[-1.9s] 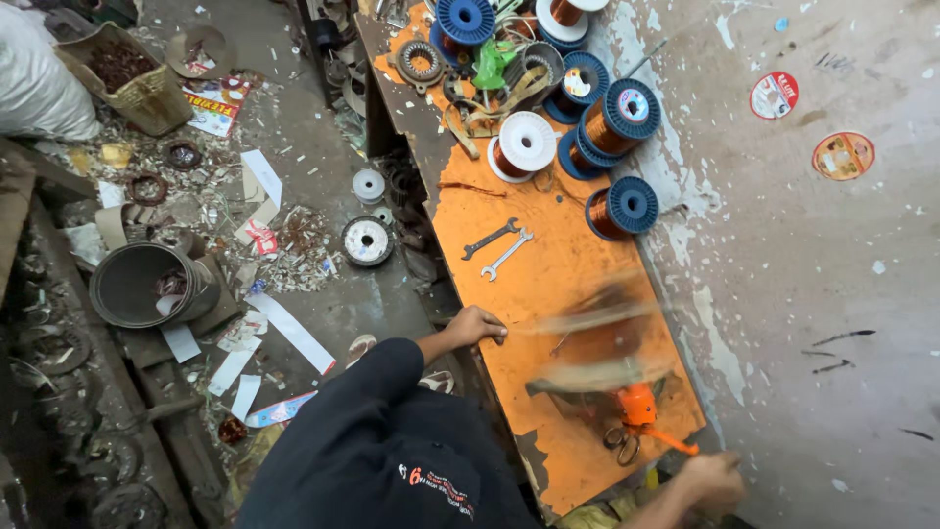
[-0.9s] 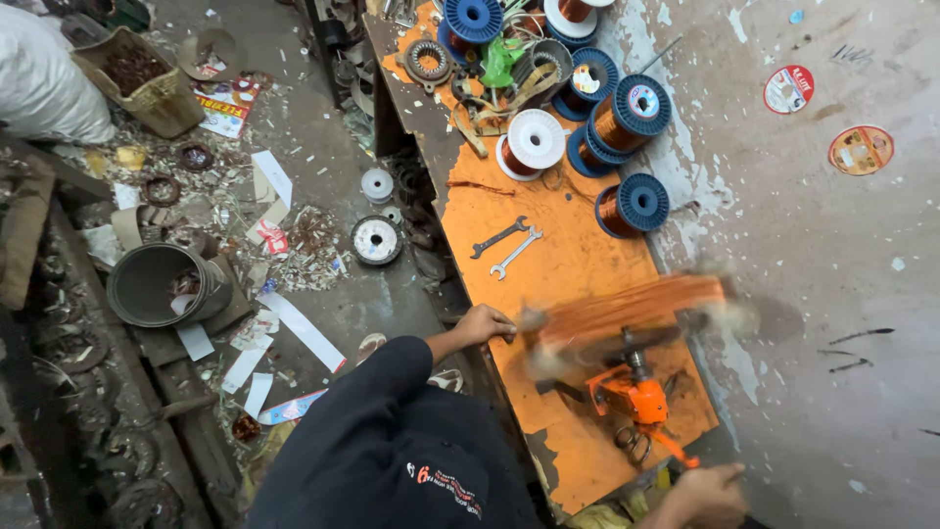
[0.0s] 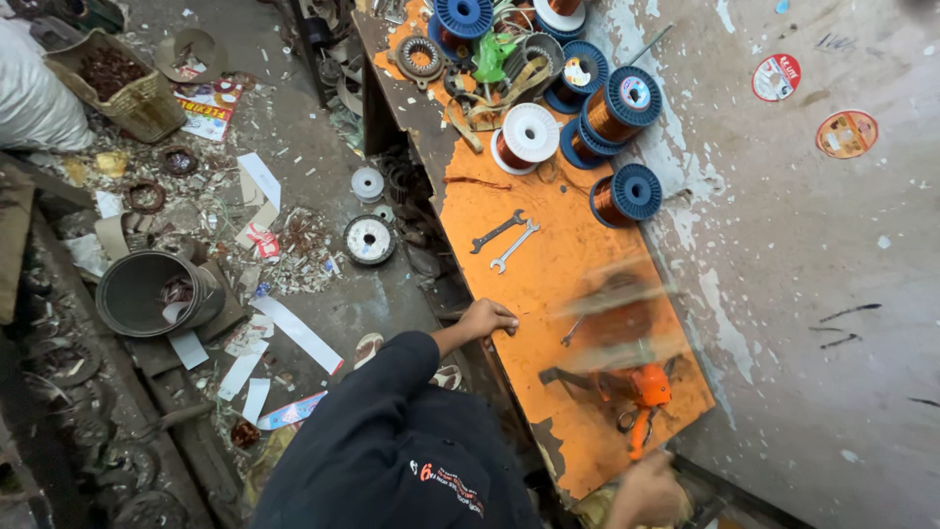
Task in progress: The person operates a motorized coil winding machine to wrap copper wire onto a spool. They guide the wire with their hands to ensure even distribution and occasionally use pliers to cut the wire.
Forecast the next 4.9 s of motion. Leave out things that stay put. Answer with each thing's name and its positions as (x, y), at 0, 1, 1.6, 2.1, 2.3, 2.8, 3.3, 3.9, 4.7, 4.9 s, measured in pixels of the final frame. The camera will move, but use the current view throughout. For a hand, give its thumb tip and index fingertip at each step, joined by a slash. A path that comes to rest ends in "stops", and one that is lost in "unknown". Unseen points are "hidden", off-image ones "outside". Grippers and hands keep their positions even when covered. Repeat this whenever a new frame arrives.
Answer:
winding frame with copper wire coil: (617, 323) (623, 317) (612, 313) (610, 319) (626, 304) (626, 304) (636, 303) (644, 310) (631, 309) (611, 323)
orange winder crank handle: (639, 435) (626, 427) (674, 402) (628, 423) (656, 431) (656, 406) (639, 428) (672, 397) (685, 427) (689, 407)
left hand: (513, 321)/(513, 323) (519, 320)/(519, 323) (514, 317)/(514, 320) (518, 319)/(520, 322) (516, 320)/(516, 321) (519, 318)/(519, 319) (520, 318)/(520, 321) (519, 313)/(520, 316) (529, 316)/(526, 320) (531, 313)/(531, 314)
right hand: (672, 446)/(653, 473) (636, 436)/(624, 461) (718, 390)/(706, 413) (639, 431)/(624, 456) (707, 442)/(684, 463) (662, 390)/(672, 401) (664, 439)/(650, 465) (692, 372)/(681, 396) (755, 437)/(732, 454) (741, 405)/(724, 423)

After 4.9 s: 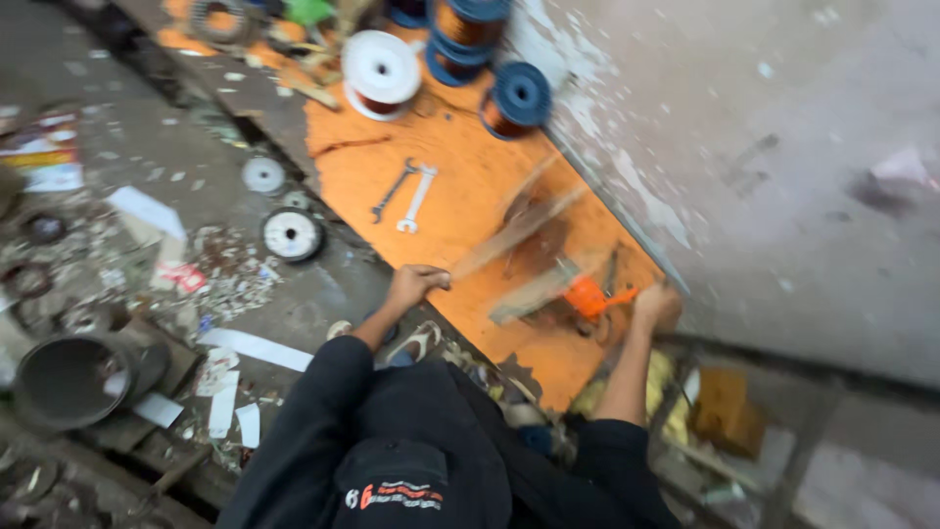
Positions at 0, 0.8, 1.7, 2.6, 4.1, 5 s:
winding frame with copper wire coil: (529, 247) (539, 230) (537, 227) (557, 209) (538, 214) (540, 253)
orange winder crank handle: (623, 297) (608, 324) (576, 323) (626, 290) (629, 298) (584, 323)
right hand: (665, 277)/(657, 298) (647, 316)/(647, 338) (577, 319)/(571, 342) (649, 272)/(650, 291) (672, 272)/(674, 296) (576, 324)/(586, 324)

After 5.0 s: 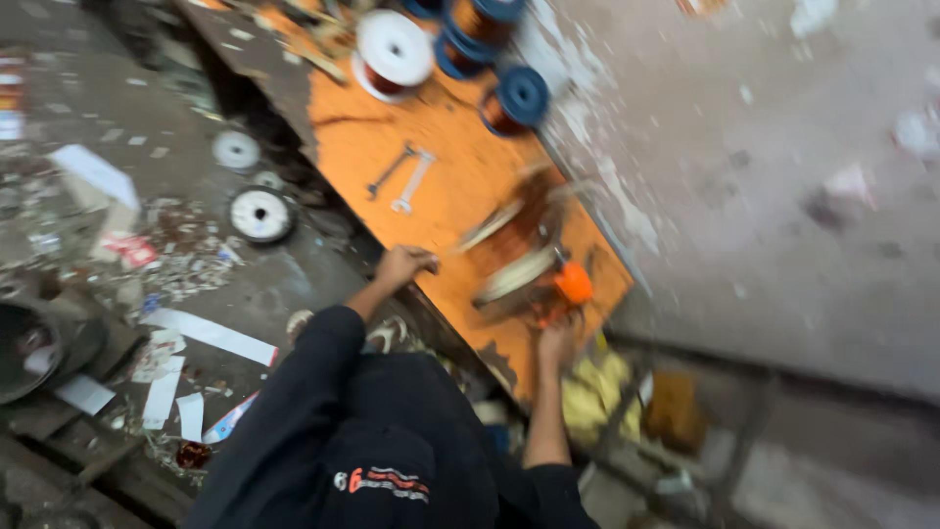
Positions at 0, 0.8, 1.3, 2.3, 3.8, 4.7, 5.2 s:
winding frame with copper wire coil: (517, 242) (531, 216) (529, 203) (533, 222) (552, 225) (544, 204) (521, 210)
orange winder crank handle: (555, 313) (593, 323) (594, 283) (555, 324) (600, 287) (574, 305) (559, 310)
left hand: (434, 260)/(436, 258) (431, 257)/(432, 260) (415, 257)/(417, 259) (439, 255)/(442, 259) (433, 260)/(433, 263) (431, 264)/(430, 266) (431, 269)/(430, 274)
right hand: (547, 313)/(557, 314) (632, 314)/(623, 336) (628, 259)/(629, 285) (560, 322)/(572, 315) (630, 267)/(619, 285) (571, 285)/(578, 293) (559, 291)/(564, 291)

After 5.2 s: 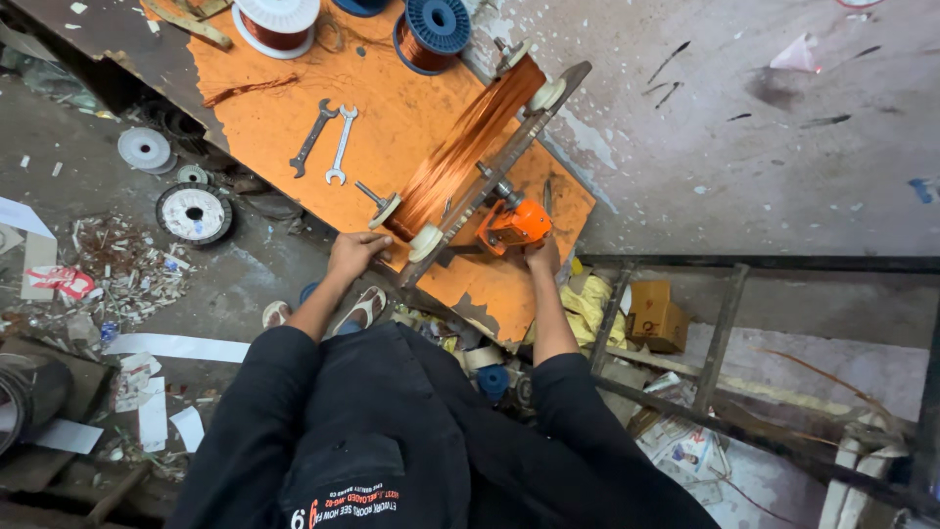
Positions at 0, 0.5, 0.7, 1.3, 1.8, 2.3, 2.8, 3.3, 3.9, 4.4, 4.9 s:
winding frame with copper wire coil: (470, 154) (453, 137) (502, 124) (502, 124) (481, 145) (471, 147) (469, 149) (469, 149) (474, 140) stops
metal scissors: (548, 203) (548, 203) (545, 202) (565, 213) (545, 184) (522, 175) (546, 213) (550, 205) stops
left hand: (389, 239)/(389, 243) (344, 223)/(334, 204) (307, 176)/(321, 164) (337, 163)/(328, 147) (464, 144)/(463, 129) (479, 122)/(476, 111) (457, 170)/(451, 181) (495, 234)/(484, 233) (461, 151)/(453, 116) stops
right hand: (527, 231)/(533, 229) (536, 226)/(536, 223) (518, 249)/(535, 235) (548, 243)/(568, 222) (539, 246)/(565, 194) (534, 229)/(549, 183) (537, 240)/(556, 218) (508, 230)/(507, 213) (559, 217)/(564, 210) (552, 203)/(556, 192) (502, 148)/(505, 134)

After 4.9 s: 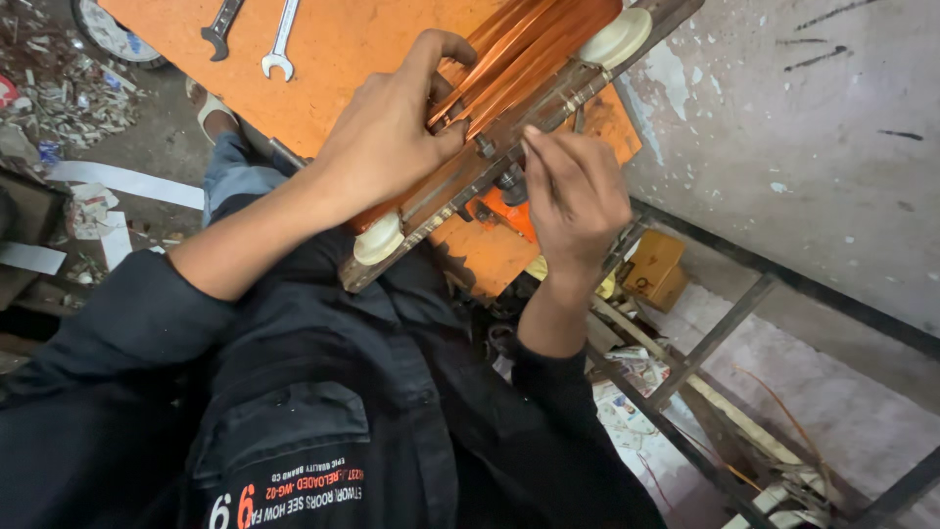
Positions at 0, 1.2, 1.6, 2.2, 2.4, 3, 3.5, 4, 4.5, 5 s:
winding frame with copper wire coil: (492, 103) (475, 109) (472, 104) (492, 102) (493, 104) (473, 117) (476, 106) (480, 105) (492, 96) (500, 104)
metal scissors: (579, 121) (579, 121) (579, 121) (579, 121) (579, 121) (579, 121) hidden hidden hidden (587, 172)
left hand: (463, 127)/(463, 52) (447, 145)/(477, 82) (478, 153)/(474, 132) (476, 183)/(501, 153) (474, 181)/(497, 153) (482, 133)/(512, 108) (451, 162)/(493, 150) (498, 103)/(521, 85) (491, 101)/(518, 84) (512, 150)/(522, 90)
right hand: (528, 139)/(535, 127) (498, 129)/(485, 105) (501, 130)/(484, 105) (518, 142)/(499, 123) (509, 149)/(503, 131) (483, 161)/(497, 154) (513, 138)/(531, 107) (506, 140)/(519, 130) (518, 121)/(539, 108) (584, 181)/(602, 169)

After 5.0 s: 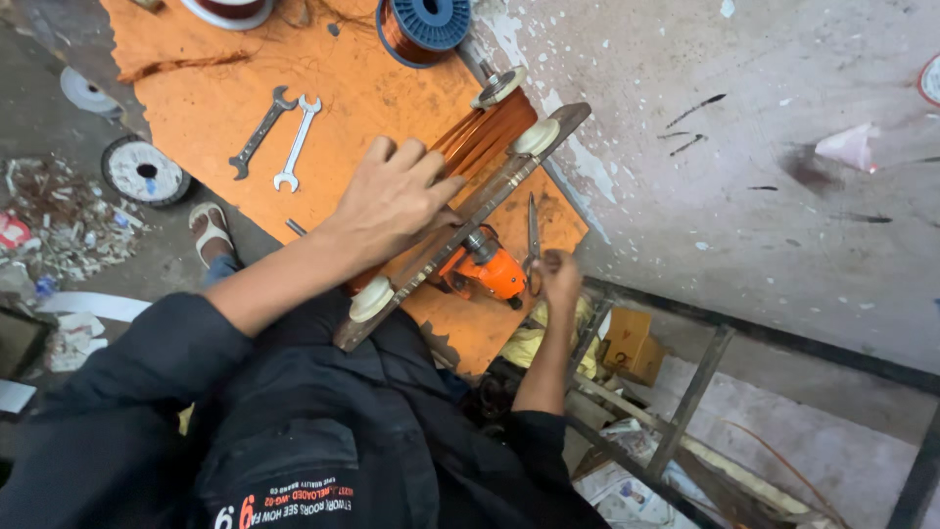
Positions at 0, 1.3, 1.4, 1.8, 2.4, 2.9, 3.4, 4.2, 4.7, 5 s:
winding frame with copper wire coil: (448, 198) (434, 229) stops
metal scissors: (533, 250) (527, 270) (561, 270) (542, 261) (526, 266) stops
left hand: (454, 225)/(455, 182) (492, 204)/(497, 175) (456, 173)/(453, 116) (308, 208)/(332, 199) (260, 234)/(268, 236) (246, 217)/(275, 238) (230, 212)/(239, 215) (233, 227)/(228, 236) (339, 104)/(340, 130) (379, 443)/(377, 443)
right hand: (534, 258)/(547, 248) (526, 304)/(549, 253) (541, 306)/(575, 255) (538, 282)/(555, 258) (557, 287)/(563, 274) (567, 303)/(573, 292) (564, 307)/(566, 296) (421, 336)/(411, 328) (373, 366)/(350, 363) (403, 337)/(375, 335)

